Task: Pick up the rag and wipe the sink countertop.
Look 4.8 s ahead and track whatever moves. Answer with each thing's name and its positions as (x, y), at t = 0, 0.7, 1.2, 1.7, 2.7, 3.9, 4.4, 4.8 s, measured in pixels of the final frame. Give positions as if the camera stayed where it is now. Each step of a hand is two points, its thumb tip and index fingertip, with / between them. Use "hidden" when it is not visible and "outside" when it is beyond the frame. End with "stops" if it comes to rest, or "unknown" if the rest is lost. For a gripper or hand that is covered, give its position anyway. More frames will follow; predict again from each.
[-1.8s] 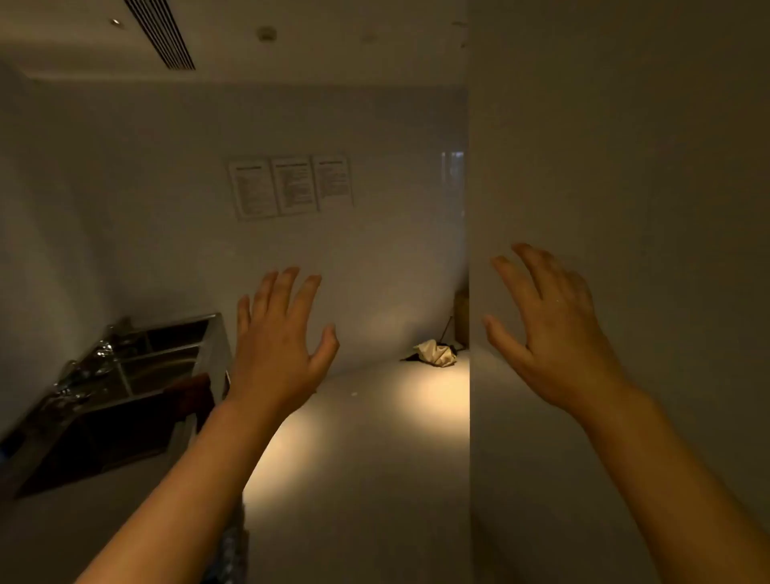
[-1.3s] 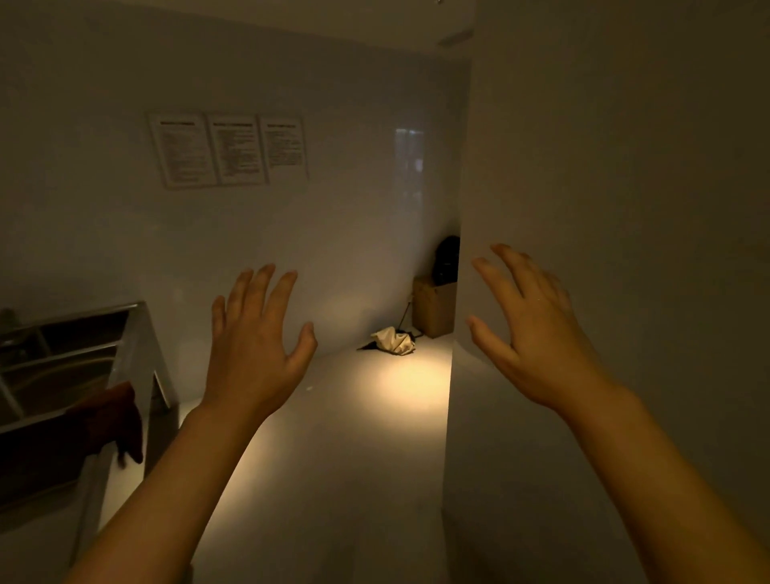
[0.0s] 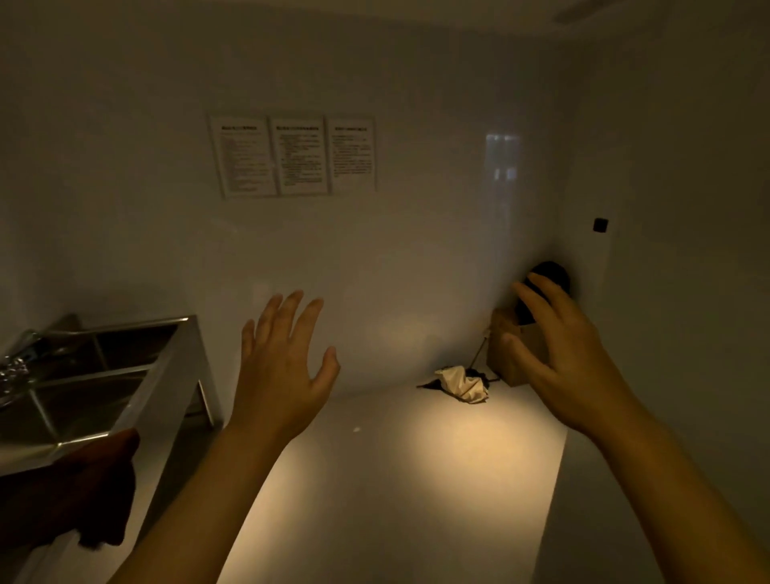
left hand: (331, 348)/(318, 302) (318, 296)/(308, 271) (285, 255)/(278, 238) (267, 251)/(256, 236) (183, 284)/(158, 272) (37, 437)/outside (70, 451)/(33, 462) (84, 458)/(51, 471)
right hand: (510, 333)/(515, 285) (414, 277)/(421, 254) (356, 246)/(363, 228) (324, 239)/(326, 223) (232, 261)/(220, 246) (88, 363)/(64, 351) (86, 403)/(61, 402) (94, 428)/(61, 428)

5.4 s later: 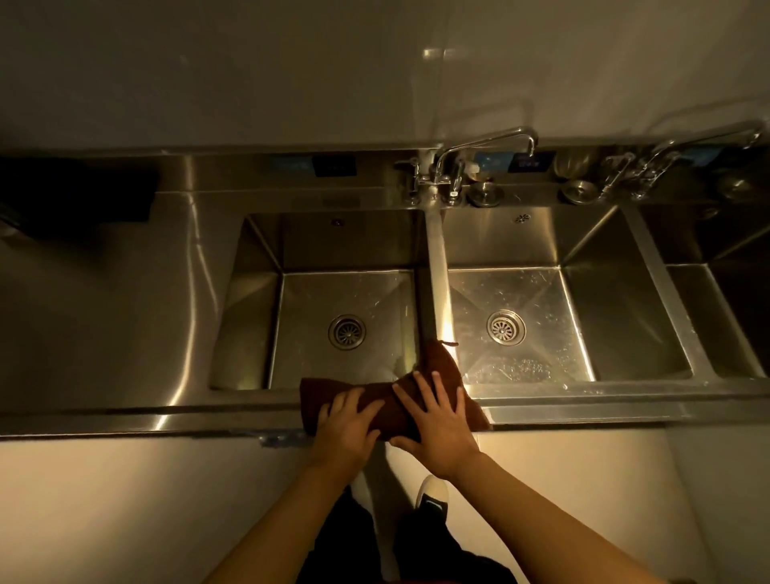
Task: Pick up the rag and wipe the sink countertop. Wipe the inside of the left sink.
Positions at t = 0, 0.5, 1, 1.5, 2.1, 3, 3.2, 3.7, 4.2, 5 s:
dark red rag: (391, 402) (322, 405) (249, 408) (307, 402) (437, 396) (443, 341) (440, 334) (427, 278) (419, 215) (442, 346)
left hand: (377, 430)/(380, 399) (296, 399)/(307, 382) (211, 426)/(216, 396) (240, 412)/(252, 384) (345, 394)/(355, 370) (364, 384)/(373, 358) (385, 387)/(388, 353) (378, 379)/(372, 350) (373, 383)/(369, 354) (366, 374)/(364, 352)
right hand: (389, 436)/(397, 383) (309, 436)/(325, 380) (243, 431)/(245, 387) (310, 431)/(293, 397) (463, 427)/(416, 391) (436, 384)/(440, 343) (425, 370)/(432, 325) (424, 320)/(426, 285) (420, 254)/(420, 225) (432, 379)/(423, 336)

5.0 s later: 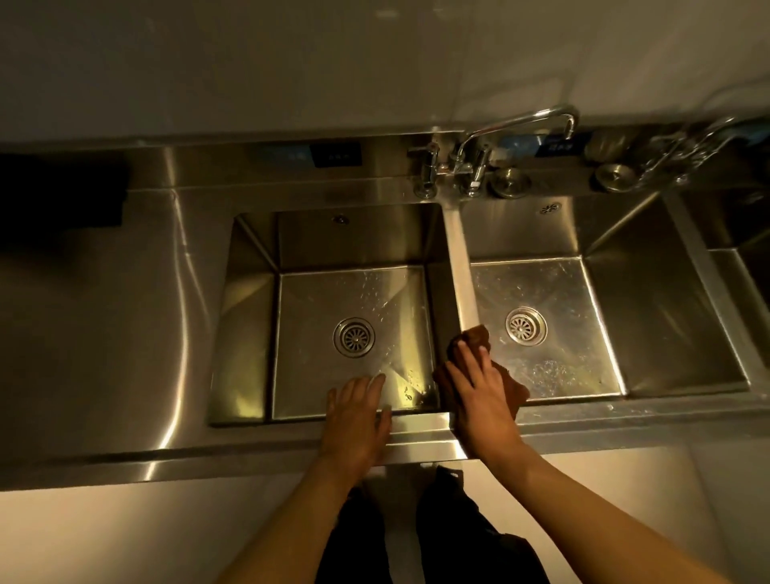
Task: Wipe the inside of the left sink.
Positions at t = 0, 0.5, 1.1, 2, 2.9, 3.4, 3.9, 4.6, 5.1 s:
dark red rag: (478, 376) (349, 377) (251, 359) (261, 323) (251, 410) (338, 414) (355, 409) (362, 412) (394, 399)
left hand: (387, 405)/(382, 375) (248, 355)/(234, 321) (219, 319)/(212, 293) (216, 323)/(211, 298) (217, 321)/(212, 297) (217, 322)/(210, 297) (215, 323)/(209, 296) (216, 323)/(211, 298) (268, 349)/(260, 313)
right hand: (461, 404)/(448, 355) (353, 380)/(342, 346) (256, 342)/(256, 333) (264, 301)/(270, 299) (238, 413)/(231, 401) (309, 409)/(317, 418) (325, 411)/(330, 415) (349, 411)/(351, 412) (392, 403)/(388, 394)

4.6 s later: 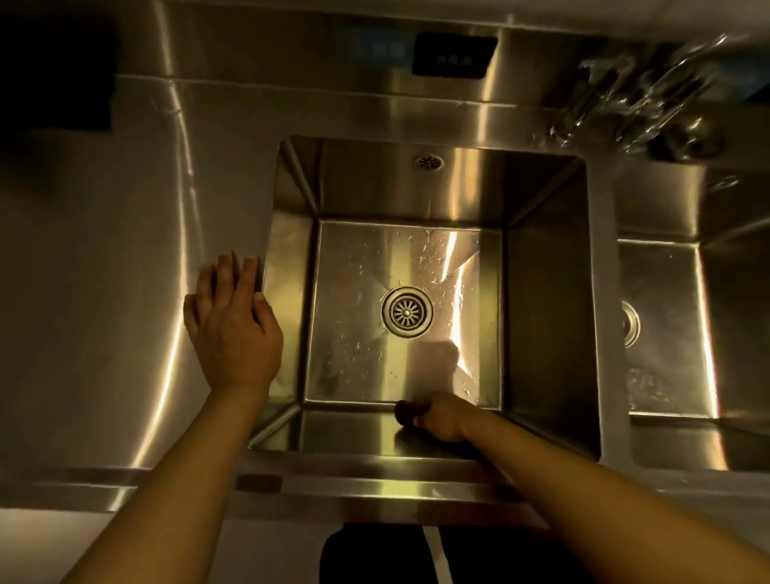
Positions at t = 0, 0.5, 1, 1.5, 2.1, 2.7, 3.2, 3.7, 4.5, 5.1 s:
dark red rag: (427, 421) (479, 420) (524, 385) (523, 243) (525, 395) (475, 333) (461, 250) (457, 266) (362, 370) (356, 243)
left hand: (256, 299)/(249, 261) (332, 349)/(322, 297) (473, 413)/(458, 397) (469, 418)/(451, 417) (471, 416)/(453, 421) (394, 363)/(392, 333) (301, 285)/(267, 222) stops
right hand: (414, 421)/(411, 416) (477, 426)/(471, 413) (527, 424)/(509, 405) (520, 283)/(504, 258) (535, 426)/(518, 408) (485, 349)/(465, 328) (466, 262)/(466, 247) (433, 266)/(453, 239) (374, 398)/(336, 386) (345, 258)/(335, 224)

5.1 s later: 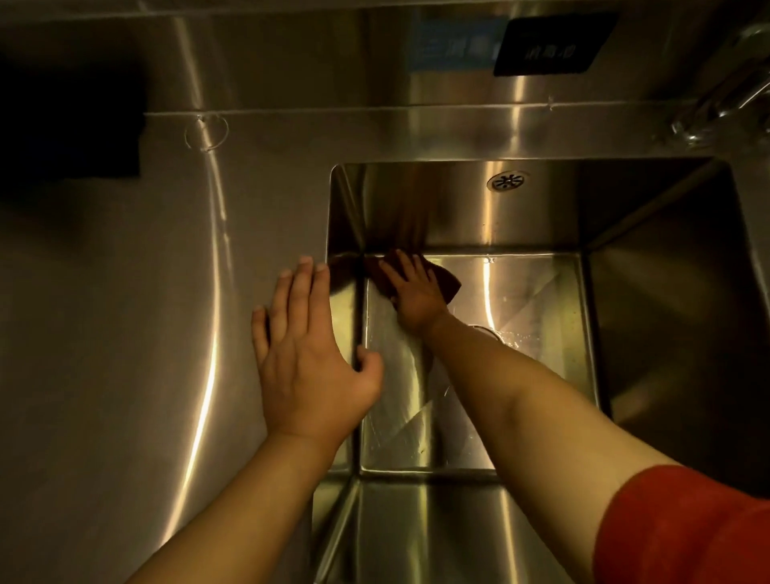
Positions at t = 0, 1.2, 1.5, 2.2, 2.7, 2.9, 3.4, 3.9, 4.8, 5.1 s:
dark red rag: (411, 278) (446, 278) (535, 282) (484, 436) (416, 349) (497, 302) (562, 437) (448, 433) (561, 299) (493, 399)
right hand: (400, 296)/(385, 258) (441, 299)/(422, 265) (523, 294)/(519, 257) (502, 474)/(455, 457) (418, 371)/(386, 351) (488, 323)/(469, 288) (557, 452)/(530, 423) (457, 452)/(424, 423) (559, 316)/(564, 286) (498, 410)/(480, 385)

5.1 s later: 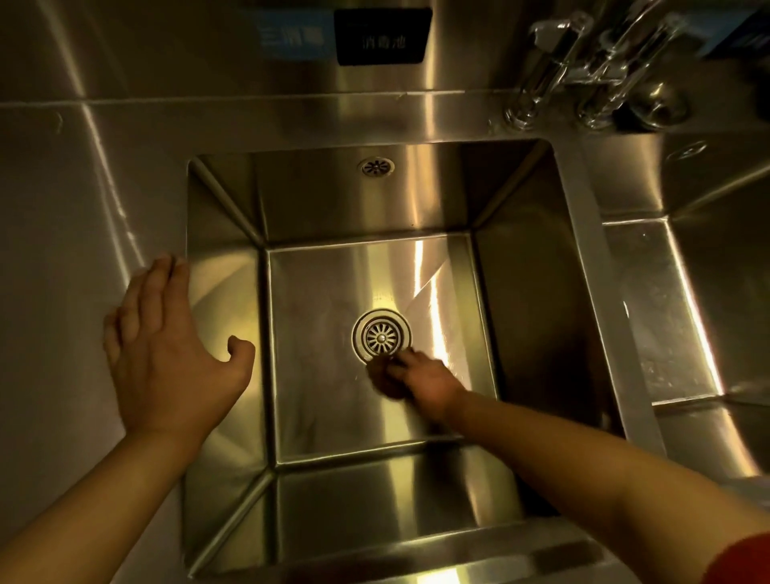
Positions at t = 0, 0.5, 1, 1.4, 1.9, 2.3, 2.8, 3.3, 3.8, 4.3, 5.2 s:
dark red rag: (397, 376) (306, 345) (437, 342) (311, 370) (436, 286) (370, 393) (381, 271) (400, 369) (399, 381) (443, 351) (316, 389)
right hand: (402, 385)/(386, 364) (308, 352)/(285, 338) (442, 367)/(422, 325) (315, 395)/(279, 379) (437, 300)/(439, 265) (388, 415)/(343, 403) (382, 291)/(361, 253) (401, 385)/(386, 349) (387, 391)/(386, 389) (430, 344)/(441, 336) (308, 391)/(314, 377)

